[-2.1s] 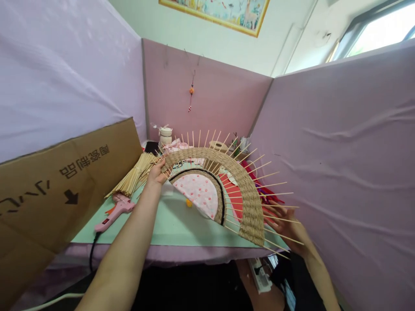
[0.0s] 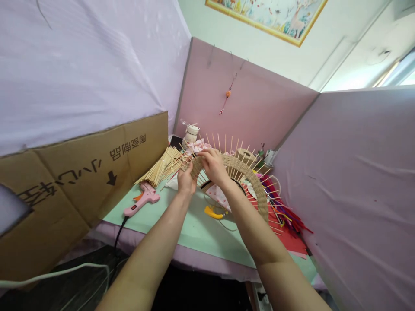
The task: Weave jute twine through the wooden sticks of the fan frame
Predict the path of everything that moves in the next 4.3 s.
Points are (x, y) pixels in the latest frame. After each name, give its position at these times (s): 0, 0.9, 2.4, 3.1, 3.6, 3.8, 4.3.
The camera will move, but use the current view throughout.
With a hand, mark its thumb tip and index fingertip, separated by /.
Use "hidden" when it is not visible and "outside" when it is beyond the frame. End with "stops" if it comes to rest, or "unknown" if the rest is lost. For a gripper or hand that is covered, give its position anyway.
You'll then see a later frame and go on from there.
woven semicircular fan frame: (230, 183) (229, 183) (235, 190) (234, 190) (234, 190) (235, 190) (237, 186)
jute twine strand: (227, 227) (188, 158) (173, 152) (171, 152) (170, 152) (171, 151) (178, 166)
left hand: (193, 161)/(190, 156) (194, 160)/(191, 155) (180, 150)/(183, 151) (181, 150)/(183, 151) (181, 150)/(183, 151) (180, 151)/(183, 151) (177, 153)/(184, 160)
right hand: (203, 159)/(196, 155) (195, 156)/(197, 158) (199, 169)/(200, 170) (203, 169)/(200, 172) (198, 171)/(200, 173) (199, 169)/(201, 172) (205, 163)/(206, 167)

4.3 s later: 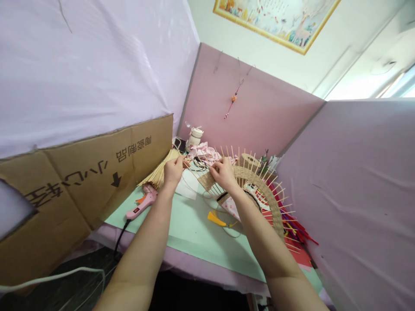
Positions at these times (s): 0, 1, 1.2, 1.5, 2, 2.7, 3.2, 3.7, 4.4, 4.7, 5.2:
jute twine strand: (184, 169) (184, 171) (185, 171) (201, 183) (199, 188) hidden hidden hidden (189, 189) stops
left hand: (182, 156)/(189, 164) (180, 153)/(186, 160) (182, 154)/(189, 163) (204, 178)/(195, 187) (201, 173)/(189, 181) (196, 182)/(197, 177) (192, 184)/(192, 180) unknown
right hand: (210, 167)/(211, 171) (212, 164)/(213, 168) (213, 161)/(214, 165) (212, 162)/(213, 165) (208, 191)/(212, 175) (211, 188)/(213, 170) (204, 191)/(203, 167) (208, 199)/(215, 164) (201, 198)/(200, 178) (206, 191)/(199, 175) (203, 192)/(193, 178)

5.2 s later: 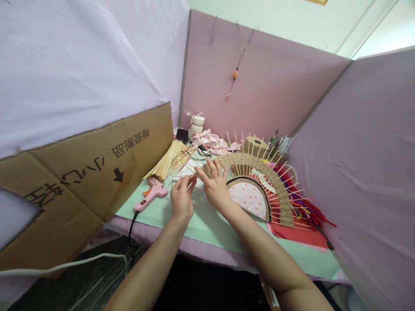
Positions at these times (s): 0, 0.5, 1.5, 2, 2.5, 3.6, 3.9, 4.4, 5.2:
woven semicircular fan frame: (249, 179) (248, 179) (253, 182) (256, 183) (256, 182) (258, 182) (259, 184) (260, 186) (259, 189)
jute twine strand: (189, 182) (191, 175) (189, 175) (176, 155) (193, 184) (199, 187) (203, 188) (203, 187) (203, 195)
left hand: (189, 176)/(192, 177) (195, 178)/(195, 185) (185, 176)/(187, 182) (177, 160)/(177, 156) (190, 181)/(192, 177) (196, 172)/(193, 176) (198, 175)/(194, 180) (198, 180)/(192, 188) (206, 185)/(200, 187)
right hand: (207, 181)/(194, 168) (203, 182)/(193, 174) (194, 177)/(194, 178) (196, 179)/(197, 182) (200, 180)/(199, 182) (201, 200)/(202, 201) (209, 183)/(209, 186) (203, 187)/(206, 186) (205, 193)/(203, 190)

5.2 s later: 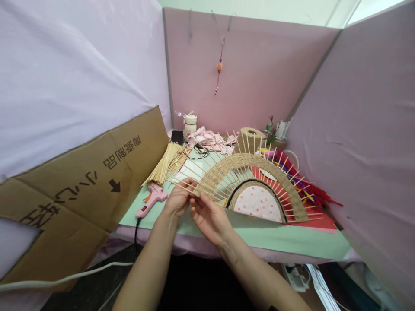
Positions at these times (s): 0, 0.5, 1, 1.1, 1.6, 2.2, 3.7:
pink hot glue gun: (153, 199) (153, 199) (153, 199) (153, 199) (153, 199) (153, 199) (175, 222)
jute twine strand: (191, 196) (192, 198) (194, 198) (191, 199) (184, 198) (171, 196) (171, 196)
left hand: (201, 184)/(196, 186) (200, 188)/(195, 189) (202, 190)/(198, 190) (197, 188)/(194, 189) (183, 184)/(180, 189) (150, 195)/(143, 189) (183, 233)/(179, 222)

